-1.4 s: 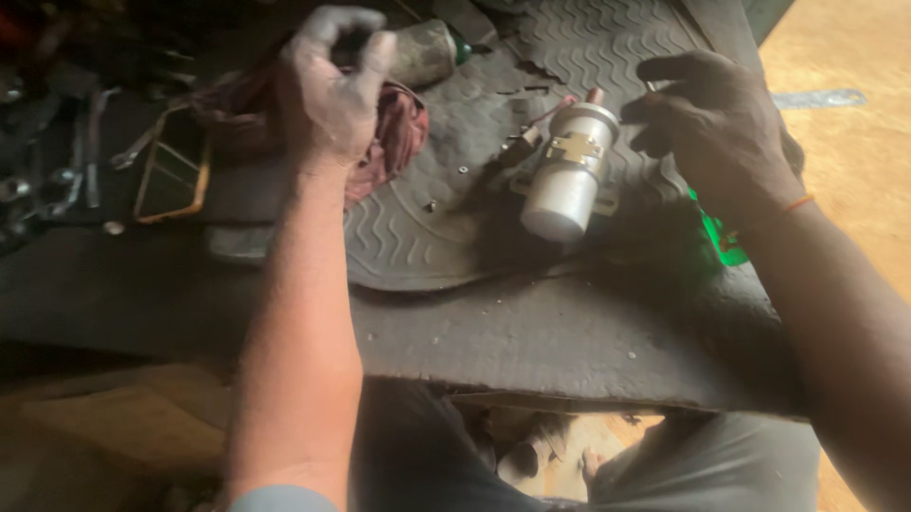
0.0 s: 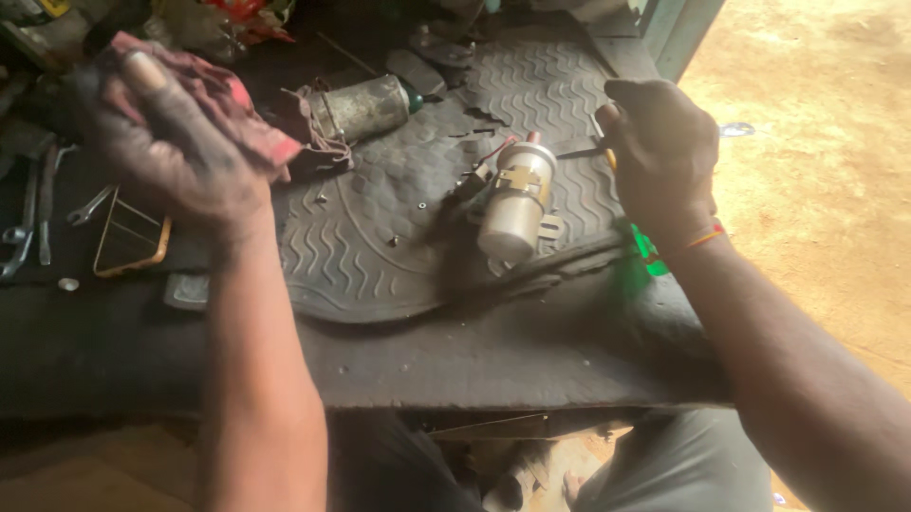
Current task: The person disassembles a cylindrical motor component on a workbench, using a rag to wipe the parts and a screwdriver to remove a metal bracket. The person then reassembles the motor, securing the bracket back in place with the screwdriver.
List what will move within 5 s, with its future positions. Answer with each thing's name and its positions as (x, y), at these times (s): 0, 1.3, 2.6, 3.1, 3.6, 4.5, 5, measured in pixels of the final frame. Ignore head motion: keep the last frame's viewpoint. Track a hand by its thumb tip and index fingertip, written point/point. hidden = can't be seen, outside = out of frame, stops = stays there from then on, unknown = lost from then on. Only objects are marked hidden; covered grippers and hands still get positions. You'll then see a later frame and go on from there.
red rag: (206, 107) (254, 287) (236, 266) (259, 230) (125, 259) (506, 203) (523, 218)
silver cylinder with brass bracket: (518, 199) (518, 199) (518, 199) (518, 199) (518, 199) (496, 208) (512, 198)
left hand: (134, 75)/(157, 61) (453, 254)/(404, 201) (108, 230)/(121, 225) (265, 222)/(210, 198) (118, 238)/(30, 185) (525, 266)/(460, 137) (531, 265)/(490, 152)
right hand: (608, 110)/(608, 91) (638, 159)/(638, 142) (631, 166)/(629, 171) (620, 179)/(625, 182) (677, 158)/(668, 154) (510, 216)/(493, 192) (543, 260)/(515, 223)

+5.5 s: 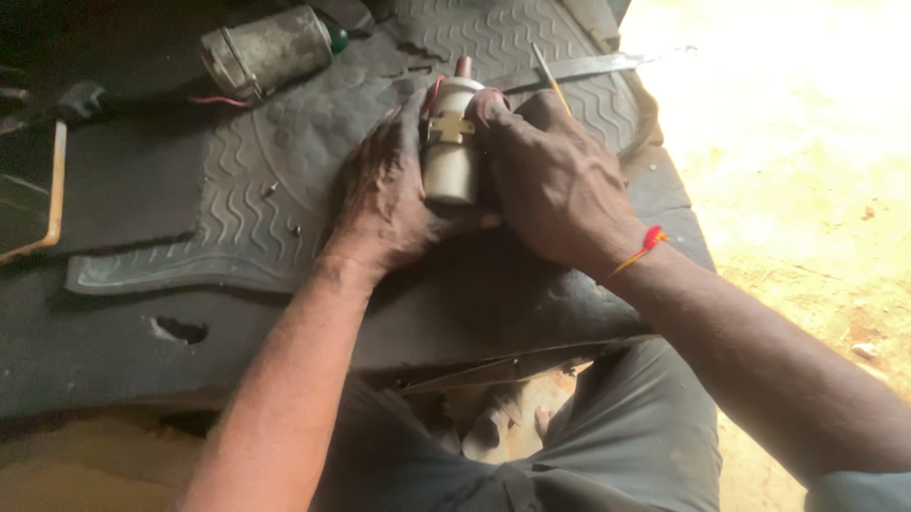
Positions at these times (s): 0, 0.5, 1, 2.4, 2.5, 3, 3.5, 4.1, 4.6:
red rag: (488, 108) (481, 176) (449, 131) (428, 65) (405, 56) (376, 55) (372, 45) (381, 16) (415, 37)
dirty grey motor with red wire: (266, 54) (266, 54) (266, 54) (274, 45) (274, 49) outside (247, 53) (209, 53) (209, 53)
dark grey brake pad: (346, 14) (346, 14) (346, 14) (346, 14) (346, 14) (346, 14) (346, 14) (365, 10) (377, 8)
left hand: (491, 224)/(423, 79) (493, 220)/(425, 76) (482, 209)/(425, 79) (285, 94)/(211, 2) (285, 96)/(224, 23) (191, 23)/outside (265, 85)/(189, 23) (407, 36)/outside (356, 19)/(345, 14)
right hand: (499, 155)/(481, 112) (499, 194)/(481, 163) (487, 185)/(432, 135) (483, 189)/(452, 128) (483, 187)/(452, 123) (481, 187)/(455, 132) (477, 181)/(453, 126) (472, 177)/(451, 123) (474, 188)/(449, 138)

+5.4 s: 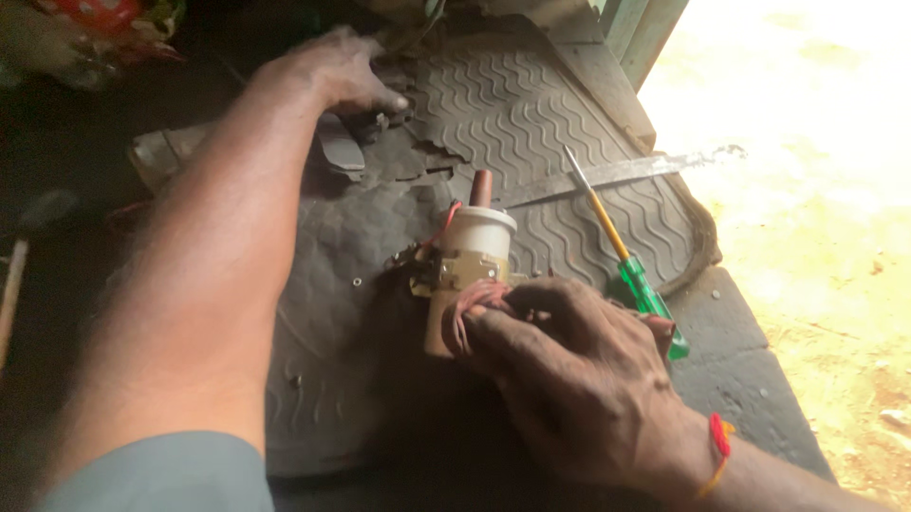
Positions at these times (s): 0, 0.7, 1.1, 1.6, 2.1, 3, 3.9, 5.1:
red rag: (477, 313) hidden hidden (355, 286) (423, 233) (483, 215) stops
silver cylinder with brass bracket: (468, 279) (468, 279) (468, 279) (468, 279) (468, 279) (468, 279) (243, 172) (452, 276)
green-handled screwdriver with yellow shaft: (626, 257) (626, 257) (626, 257) (626, 257) (626, 257) (615, 273) (589, 219) hidden
flat steel blade: (626, 171) (626, 171) (626, 171) (626, 171) (626, 171) (626, 171) (626, 171) (631, 237)
left hand: (398, 110)/(375, 53) (377, 242)/(393, 177) (330, 225)/(314, 187) (385, 230)/(353, 190) (376, 223)/(352, 190) (393, 229)/(375, 196) (260, 263)/(260, 167) (488, 369)/(457, 241)
right hand: (505, 369)/(474, 319) (534, 309)/(563, 261) (569, 246)/(606, 193) (503, 142)/(502, 110) (551, 175)/(567, 138) (567, 185)/(560, 178) (614, 134)/(603, 126) (589, 272)/(579, 241)

